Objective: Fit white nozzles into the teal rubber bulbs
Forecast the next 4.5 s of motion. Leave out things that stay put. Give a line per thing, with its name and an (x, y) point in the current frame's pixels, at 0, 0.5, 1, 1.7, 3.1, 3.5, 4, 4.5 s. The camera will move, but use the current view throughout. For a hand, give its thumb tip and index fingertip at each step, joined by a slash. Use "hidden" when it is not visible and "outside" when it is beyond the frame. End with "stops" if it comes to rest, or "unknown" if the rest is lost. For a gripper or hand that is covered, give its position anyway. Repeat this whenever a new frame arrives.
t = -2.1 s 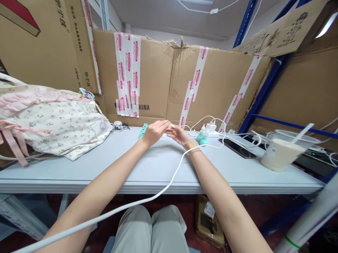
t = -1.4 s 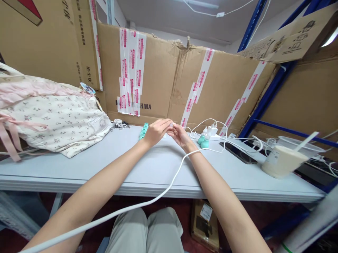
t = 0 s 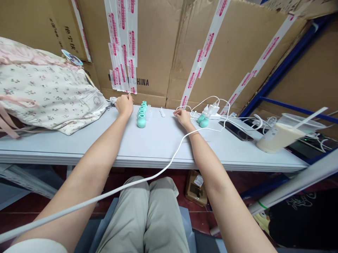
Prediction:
clear plastic connector tube: hidden hidden hidden hidden (144, 93) (145, 93) (149, 97) (151, 99)
left hand: (129, 94)/(132, 101) (126, 103)/(126, 107) (129, 103)/(129, 107) (133, 91)/(133, 91) (146, 90)/(145, 90) (147, 90)/(146, 90) (152, 94)/(151, 94) (154, 95)/(153, 96)
right hand: (176, 115)/(174, 114) (174, 119)/(174, 114) (169, 111)/(167, 108) (153, 102)/(155, 102) (152, 114)/(153, 116) (154, 112)/(154, 114) (155, 95)/(153, 96) (155, 96)/(154, 95)

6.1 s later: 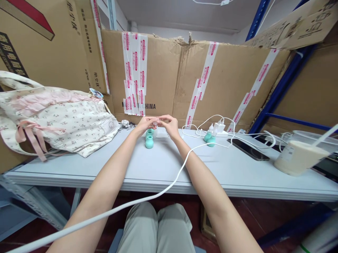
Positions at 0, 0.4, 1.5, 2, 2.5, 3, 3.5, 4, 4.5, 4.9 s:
clear plastic connector tube: (155, 123) (155, 124) (154, 126) (154, 126) (153, 124) (152, 121) (159, 119) (163, 119) (165, 120) (166, 122)
white nozzle tip: (183, 136) (183, 136) (183, 136) (183, 136) (183, 136) (183, 136) (172, 119) (170, 119) (170, 119) (170, 122)
left hand: (159, 120)/(161, 121) (159, 120)/(159, 124) (159, 122)/(160, 123) (159, 123)/(159, 125) (157, 121)/(159, 122) (157, 120)/(158, 120) (165, 121)/(164, 117) (167, 120)/(166, 120) (167, 120)/(167, 122) (167, 122)/(166, 124)
right hand: (158, 121)/(157, 118) (158, 122)/(157, 119) (156, 124)/(156, 119) (156, 125)/(156, 121) (173, 118)/(173, 116) (184, 138)/(182, 134) (172, 119)/(171, 116) (170, 119)/(170, 119) (171, 119)/(171, 119) (168, 123)/(170, 123)

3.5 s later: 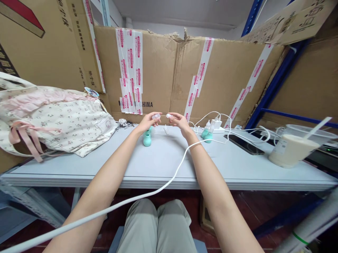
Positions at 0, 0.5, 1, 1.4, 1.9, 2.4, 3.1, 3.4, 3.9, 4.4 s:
teal rubber bulb: (147, 141) (147, 141) (147, 141) (147, 141) (147, 141) (147, 141) (147, 141) (158, 129) (153, 121) (154, 116)
clear plastic connector tube: (156, 117) (160, 117) (162, 117) (163, 120) (164, 121) (162, 121) (162, 119) (163, 117) (164, 117) (166, 115)
left hand: (162, 119)/(161, 115) (163, 117)/(163, 118) (164, 117)/(164, 120) (164, 120)/(163, 122) (165, 121)/(165, 122) (164, 122)/(163, 114) (151, 136)/(150, 133) (158, 123)/(161, 121) (156, 114)/(158, 109) (160, 118)/(156, 115)
right hand: (168, 116)/(168, 114) (167, 116)/(167, 116) (167, 116)/(167, 116) (165, 120)/(167, 120) (166, 122)/(169, 121) (164, 120)/(164, 119) (166, 117)/(166, 118) (168, 116)/(167, 116) (167, 115)/(166, 113) (168, 115)/(167, 111)

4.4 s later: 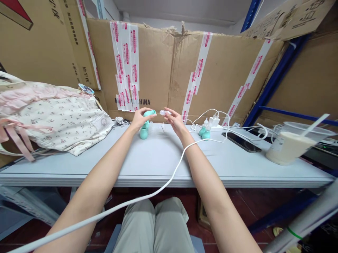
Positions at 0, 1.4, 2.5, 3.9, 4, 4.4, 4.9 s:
teal rubber bulb: (149, 113) (154, 117) (160, 116) (203, 135) (211, 138) stops
clear plastic connector tube: (163, 112) (160, 117) (161, 108) (207, 127) (214, 129) (216, 131) (216, 132)
white nozzle tip: (167, 113) (164, 117) (162, 103) (208, 121) (216, 123) (219, 126) (219, 128)
right hand: (164, 112)/(164, 109) (160, 117)/(159, 115) (156, 118)/(156, 113) (199, 138)/(201, 133) (208, 139)/(210, 136) (209, 139)/(212, 137) (206, 142)/(213, 133)

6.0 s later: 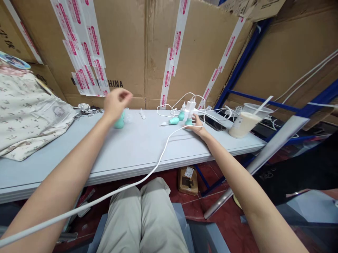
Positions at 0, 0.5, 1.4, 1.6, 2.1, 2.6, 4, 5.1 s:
black smartphone: (212, 122) (212, 122) (212, 122) (212, 122) (212, 122) (212, 122) (211, 122) (190, 143)
teal bulb with white nozzle: (174, 121) (178, 118) (188, 117) (188, 117) (188, 117) (187, 118) (185, 119) (185, 119)
left hand: (131, 97)/(132, 98) (169, 124)/(170, 118) (188, 114)/(190, 106) (188, 113)/(190, 109) (192, 109)/(189, 111) (190, 108)/(189, 109) (145, 87)/(147, 89) (138, 155)/(143, 152)
right hand: (183, 126)/(189, 113) (184, 126)/(186, 122) (185, 126)/(188, 121) (184, 128)/(188, 121) (185, 125)/(189, 120) (185, 125)/(190, 120) (212, 128)/(223, 121) (198, 154)/(204, 144)

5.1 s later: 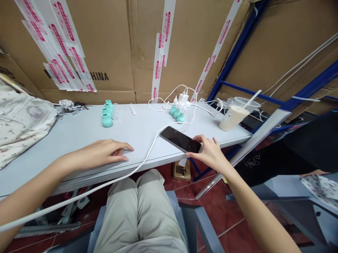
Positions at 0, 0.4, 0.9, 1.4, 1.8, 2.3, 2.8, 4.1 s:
black smartphone: (181, 140) (154, 142) (123, 148) (77, 157) (78, 156) (77, 155) (79, 156) (74, 155)
left hand: (127, 157)/(133, 152) (117, 170)/(131, 165) (93, 163)/(97, 148) (64, 178)/(41, 152) (82, 189)/(52, 148) (80, 187)/(56, 149) (80, 187)/(58, 148) (79, 191)/(48, 151)
right hand: (187, 151)/(194, 140) (164, 155)/(170, 142) (129, 162)/(141, 146) (96, 175)/(100, 148) (94, 161)/(93, 143) (95, 161)/(86, 156) (83, 155)/(77, 149) (92, 168)/(90, 173)

